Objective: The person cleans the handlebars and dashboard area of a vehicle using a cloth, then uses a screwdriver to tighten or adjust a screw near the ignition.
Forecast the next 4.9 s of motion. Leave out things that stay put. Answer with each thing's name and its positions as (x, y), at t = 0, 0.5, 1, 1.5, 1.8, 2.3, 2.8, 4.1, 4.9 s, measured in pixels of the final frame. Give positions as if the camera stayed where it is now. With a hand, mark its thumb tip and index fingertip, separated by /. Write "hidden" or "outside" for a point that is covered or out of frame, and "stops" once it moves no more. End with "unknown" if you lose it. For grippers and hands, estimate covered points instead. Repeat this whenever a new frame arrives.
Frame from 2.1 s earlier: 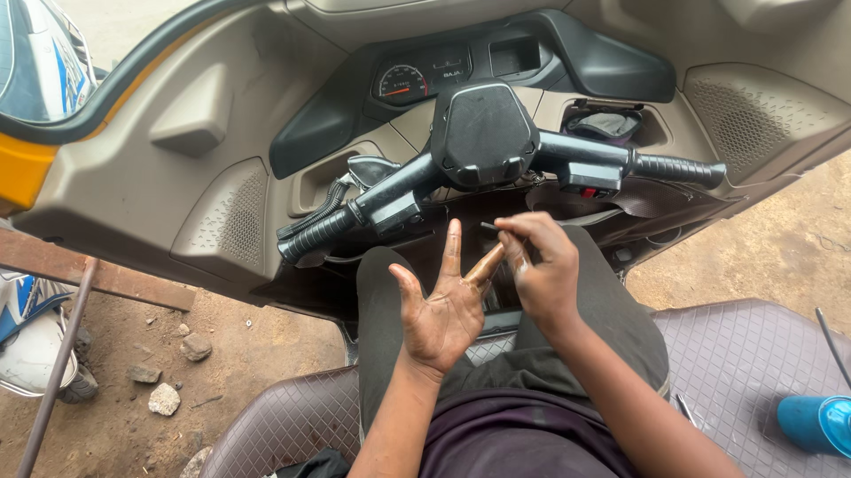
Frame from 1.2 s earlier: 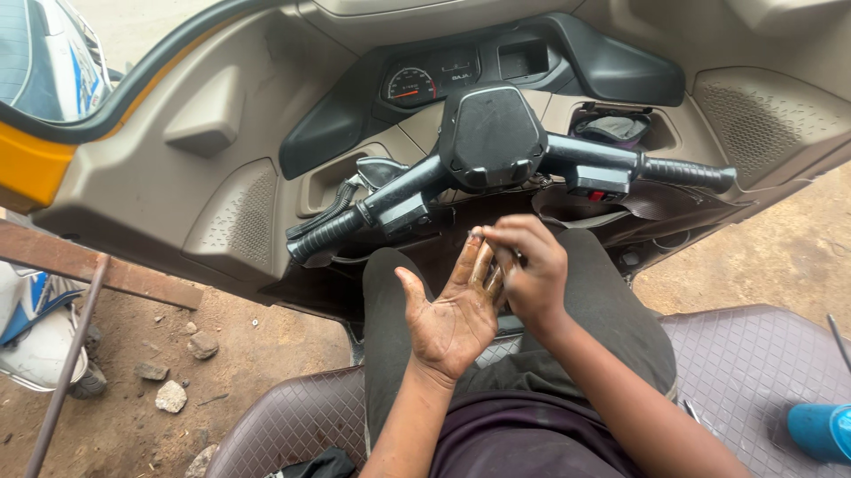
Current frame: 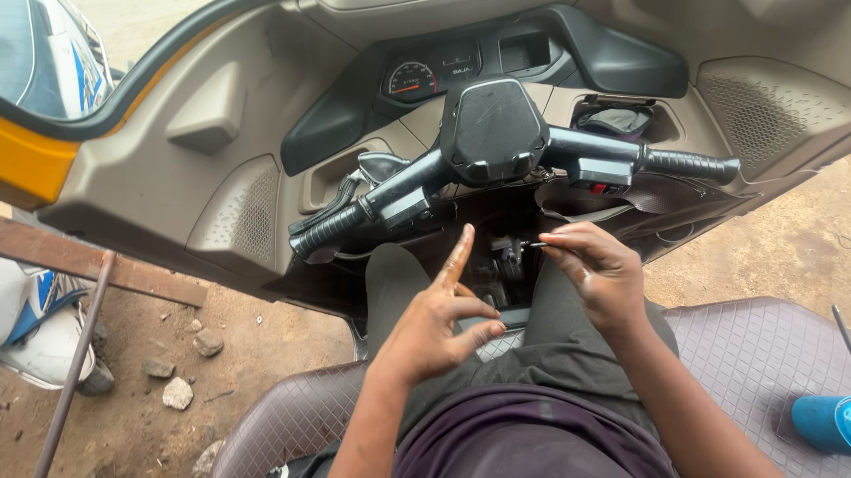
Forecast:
small metal screw: (536, 244) (513, 245) (491, 246) (476, 255) (479, 261) (478, 266) (441, 257) hidden (398, 232)
left hand: (500, 334)/(494, 320) (510, 322)/(498, 306) (491, 262)/(490, 237) (468, 258)/(480, 251) (476, 264)/(477, 258) (468, 266)/(470, 264) (392, 246)/(384, 231) (370, 279)/(369, 261) (372, 287)/(371, 268)
right hand: (550, 253)/(545, 240) (495, 276)/(485, 260) (503, 256)/(496, 247) (504, 266)/(488, 257) (498, 265)/(488, 264) (494, 262)/(485, 263) (447, 266)/(436, 269) (396, 233)/(387, 240) (400, 230)/(397, 239)

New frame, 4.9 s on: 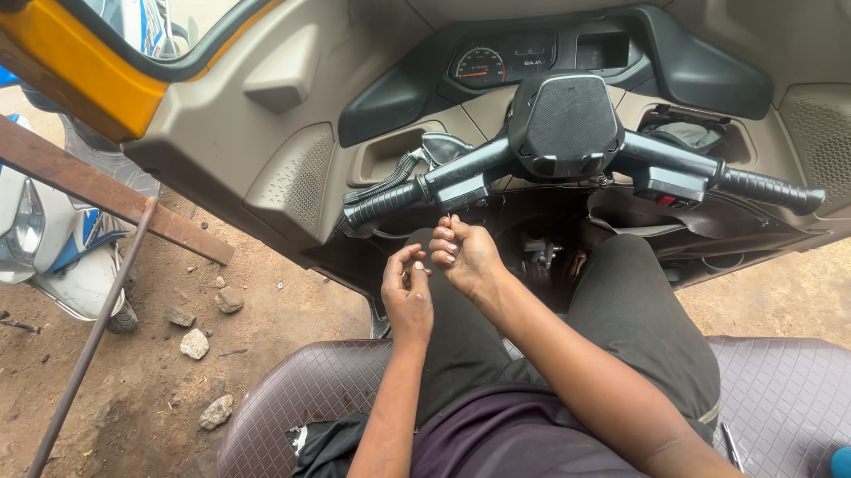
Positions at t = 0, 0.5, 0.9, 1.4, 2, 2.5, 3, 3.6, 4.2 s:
black cloth rag: (327, 449) (327, 449) (327, 449) (351, 435) (404, 389) (511, 296) (528, 223) (470, 318) (475, 238)
left hand: (419, 266)/(420, 247) (416, 266)/(417, 249) (399, 295)/(402, 278) (376, 385)/(369, 388) (376, 417)/(385, 401) (523, 328)/(490, 232) (458, 266)/(484, 198) (381, 235)/(374, 150) (368, 258)/(410, 167)
right hand: (450, 214)/(446, 222) (446, 220)/(440, 225) (459, 222)/(433, 240) (498, 247)/(447, 263) (525, 258)/(466, 273) (530, 257)/(503, 219) (524, 215)/(526, 200) (465, 294)/(452, 288) (476, 236)/(471, 213)

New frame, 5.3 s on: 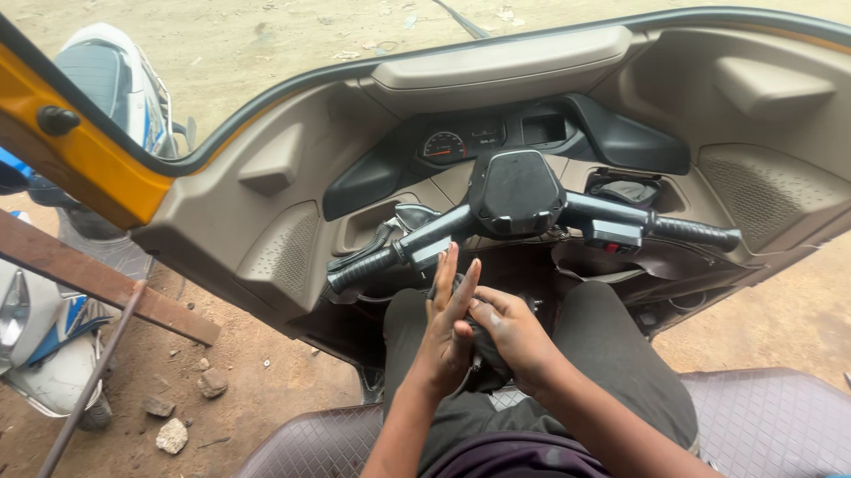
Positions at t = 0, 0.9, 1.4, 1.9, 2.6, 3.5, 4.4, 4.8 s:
black cloth rag: (481, 339) (505, 280) (465, 281) (574, 276) (527, 268) (553, 312) (442, 307) (461, 305)
left hand: (468, 334)/(482, 267) (500, 383)/(474, 333) (498, 358)/(480, 324) (515, 410)/(504, 372) (499, 406)/(460, 351) (484, 327)/(494, 283) (439, 312)/(424, 292) (457, 333)/(446, 318)
right hand: (472, 302)/(453, 303) (507, 285)/(498, 260) (476, 284)/(468, 264) (575, 279)/(575, 256) (537, 242)/(532, 226) (560, 278)/(541, 269) (427, 291)/(419, 289) (441, 281)/(434, 292)

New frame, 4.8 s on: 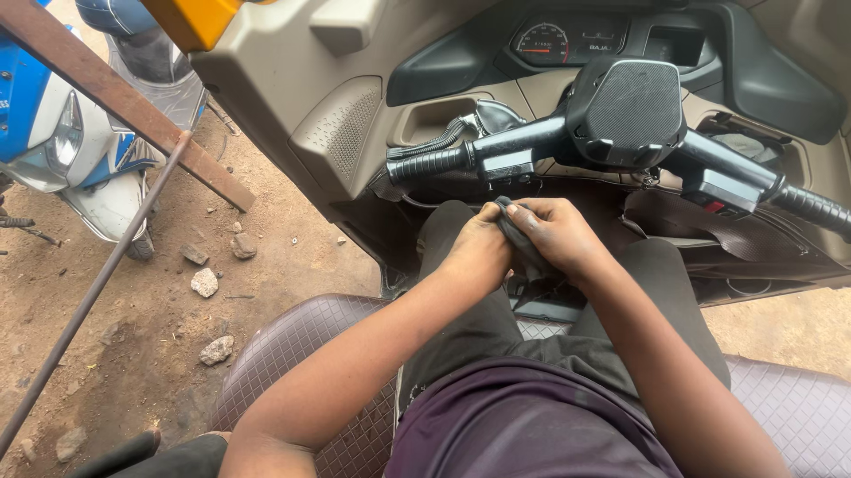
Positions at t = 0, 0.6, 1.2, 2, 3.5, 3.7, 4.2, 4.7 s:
black cloth rag: (521, 242) (591, 216) (499, 202) (487, 245) (528, 263) (549, 232) (488, 261) (482, 219)
left hand: (505, 269)/(496, 250) (548, 258)/(540, 200) (518, 202)/(502, 165) (486, 205)/(480, 185) (513, 238)/(488, 140) (531, 243)/(467, 167) (454, 181)/(410, 148) (460, 176)/(431, 134)
right hand: (512, 209)/(498, 220) (615, 196)/(586, 181) (515, 213)/(523, 155) (529, 200)/(478, 182) (545, 237)/(520, 238) (575, 214)/(548, 200) (496, 280)/(485, 245) (490, 223)/(478, 193)

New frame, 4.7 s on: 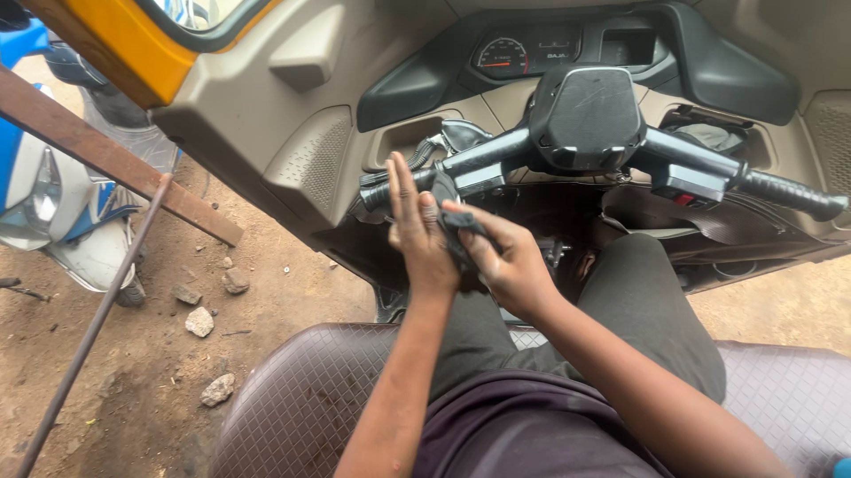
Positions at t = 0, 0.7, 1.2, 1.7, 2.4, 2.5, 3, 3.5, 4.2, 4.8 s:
black cloth rag: (456, 232) (478, 198) (541, 255) (502, 280) (491, 176) (477, 175) (488, 218) (496, 216) (503, 214) (482, 221)
left hand: (427, 194)/(395, 156) (444, 193)/(464, 149) (382, 190)/(472, 143) (481, 257)/(496, 266) (433, 200)/(436, 127) (430, 198)/(427, 121) (419, 199)/(423, 116) (426, 195)/(426, 115) (417, 192)/(424, 111) (418, 187)/(429, 109)
right hand: (464, 236)/(449, 208) (471, 203)/(464, 203) (574, 227)/(534, 227) (492, 290)/(491, 257) (483, 186)/(497, 157) (469, 192)/(481, 161) (490, 237)/(493, 207) (443, 230)/(447, 221) (512, 189)/(505, 178) (485, 204)/(480, 200)

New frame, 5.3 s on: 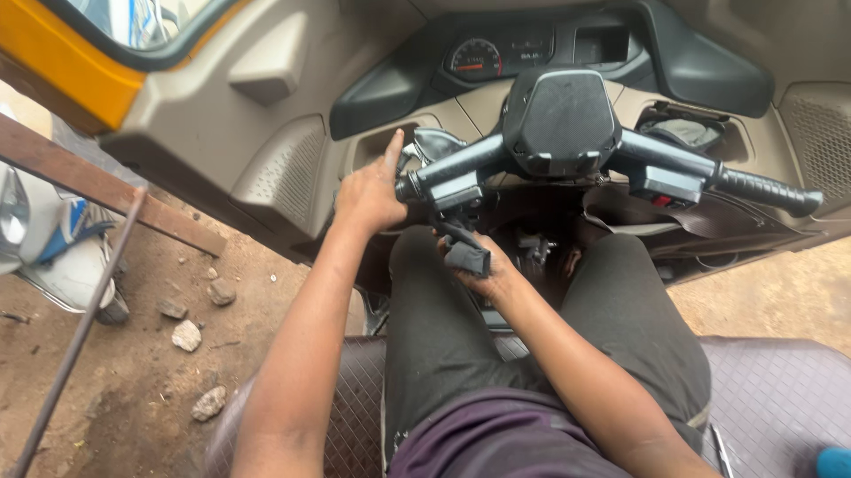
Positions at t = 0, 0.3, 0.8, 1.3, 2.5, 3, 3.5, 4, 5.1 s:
black cloth rag: (464, 252) (494, 297) (790, 401) (771, 416) stops
left hand: (394, 210)/(399, 132) (391, 211)/(392, 131) (406, 225)/(409, 144) (432, 247)/(416, 166) (433, 224)/(447, 196) (432, 220)/(445, 189) (428, 233)/(451, 191) (458, 226)/(444, 124) (457, 222)/(446, 148)
right hand: (458, 229)/(445, 228) (474, 280)/(464, 273) (760, 379)/(764, 369) (583, 282)/(585, 251) (480, 215)/(472, 209) (480, 207)/(471, 205) (482, 207)/(474, 205) (481, 209)/(474, 210) (443, 220)/(433, 228)

